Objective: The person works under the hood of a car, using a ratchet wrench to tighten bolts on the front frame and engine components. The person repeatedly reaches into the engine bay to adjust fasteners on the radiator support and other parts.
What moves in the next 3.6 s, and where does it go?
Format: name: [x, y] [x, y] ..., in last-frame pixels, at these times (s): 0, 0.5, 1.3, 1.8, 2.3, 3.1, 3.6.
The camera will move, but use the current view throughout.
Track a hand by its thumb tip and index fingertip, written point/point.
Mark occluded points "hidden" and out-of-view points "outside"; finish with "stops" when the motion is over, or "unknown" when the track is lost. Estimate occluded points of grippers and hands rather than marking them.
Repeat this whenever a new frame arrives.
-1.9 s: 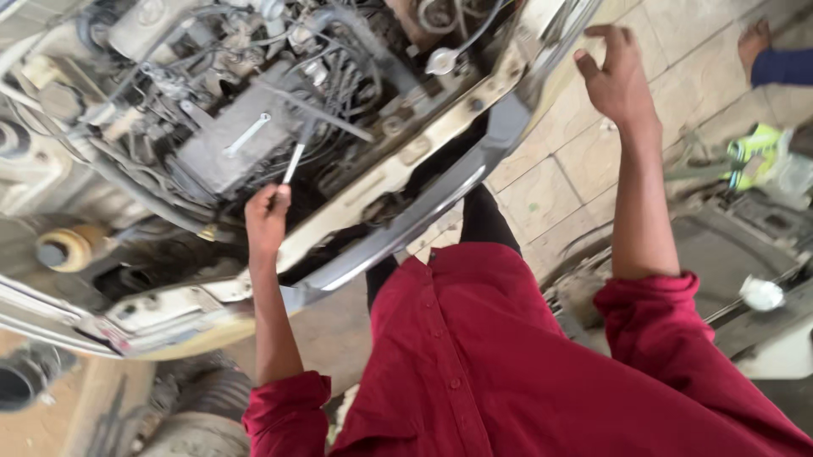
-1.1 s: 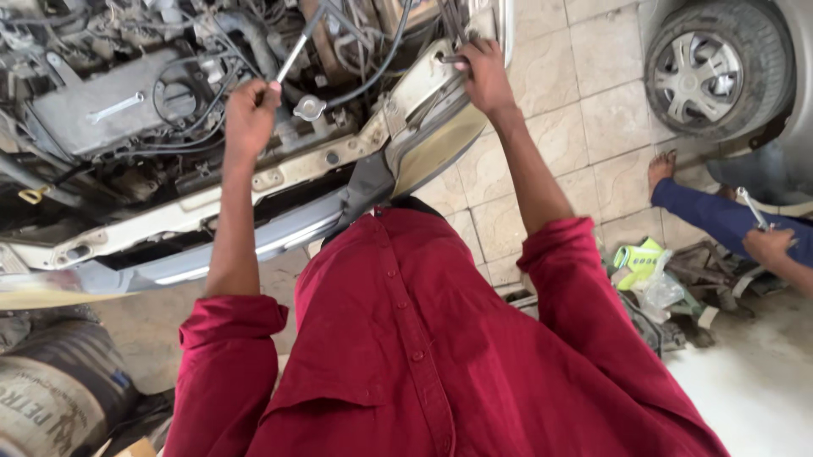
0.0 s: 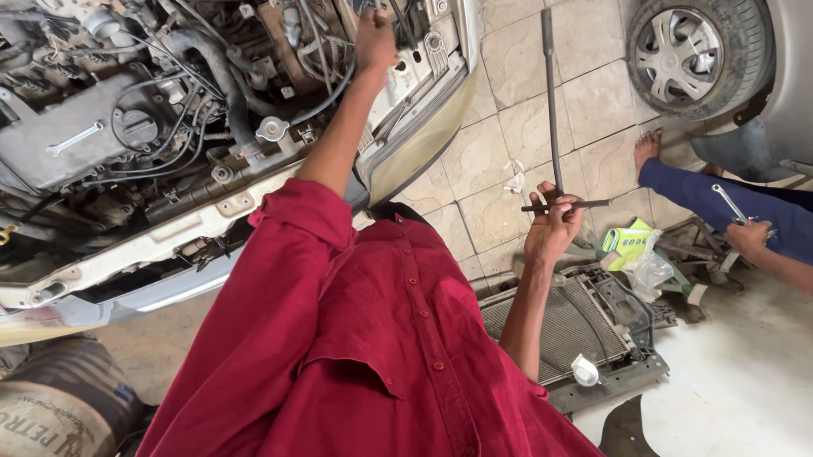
silver T-handle socket wrench: [377, 5] [409, 50] [409, 50] [409, 50] hidden hidden hidden
dark T-handle socket wrench: [554, 127] [543, 142] [441, 127] [183, 237] [200, 184] [198, 171] [202, 161]
right hand: [567, 197]/[562, 197] [553, 206]/[548, 206] [477, 173]/[477, 176] [258, 216]/[259, 224] [232, 144]/[241, 156] [204, 140]/[211, 138] [201, 147]/[204, 137]

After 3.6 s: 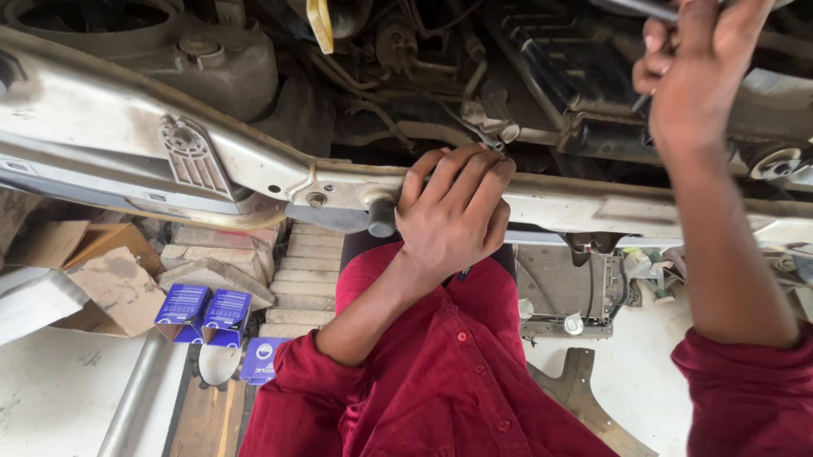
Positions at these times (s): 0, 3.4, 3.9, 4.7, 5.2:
dark T-handle socket wrench: [642, 8] hidden hidden [616, 39] [533, 15]
left hand: [497, 190]/[506, 159] [453, 196]/[461, 166] [457, 195]/[461, 162] [451, 199]/[456, 168] [448, 200]/[449, 172]

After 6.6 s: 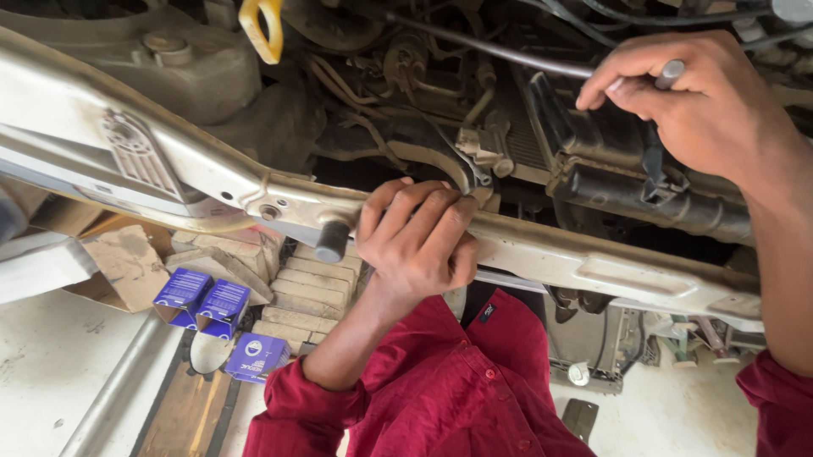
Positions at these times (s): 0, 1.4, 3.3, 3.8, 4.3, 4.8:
dark T-handle socket wrench: [508, 53] [595, 55] [580, 139] [592, 36] [579, 15] [581, 10]
left hand: [460, 221]/[471, 191] [109, 25]/outside unknown
right hand: [606, 84]/[584, 92] [650, 97]/[636, 76] [617, 176]/[626, 158] [623, 102]/[643, 81] [603, 64]/[627, 37] [619, 95]/[641, 73]

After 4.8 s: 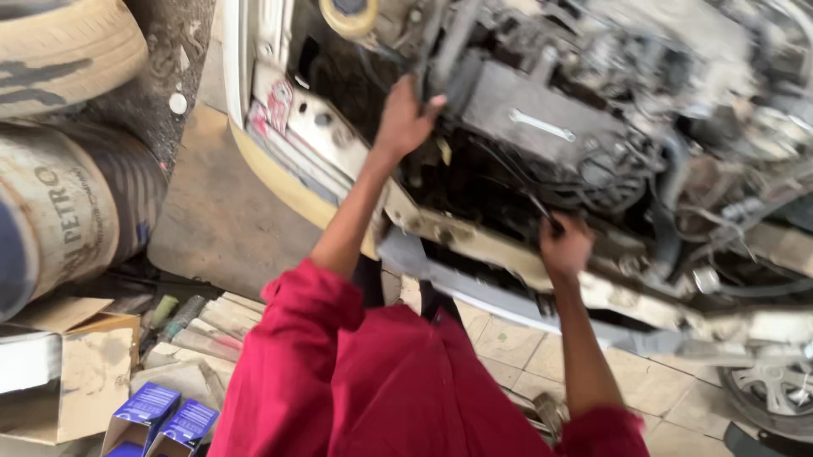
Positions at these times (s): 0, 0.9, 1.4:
dark T-handle socket wrench: [523, 185] [562, 247] [561, 242]
left hand: [450, 92]/[424, 65] [414, 134]/[409, 94] [449, 82]/[453, 83]
right hand: [544, 216]/[550, 209] [570, 264]/[576, 265] [563, 258]/[570, 257]

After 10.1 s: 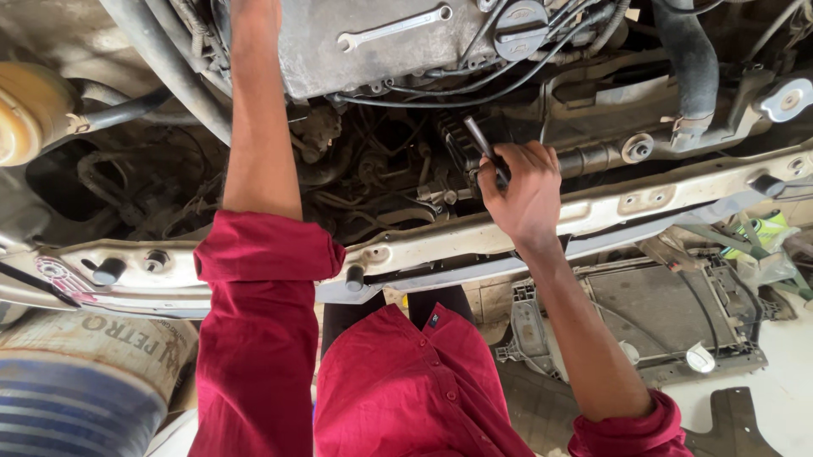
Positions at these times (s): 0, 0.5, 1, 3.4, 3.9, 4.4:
dark T-handle socket wrench: [476, 135] [478, 133] [477, 137] [428, 160] [430, 172] [430, 147]
right hand: [489, 160]/[495, 154] [491, 160]/[495, 156] [489, 164]/[496, 159] [449, 190]/[451, 183] [445, 196]/[445, 184] [444, 178]/[449, 168]

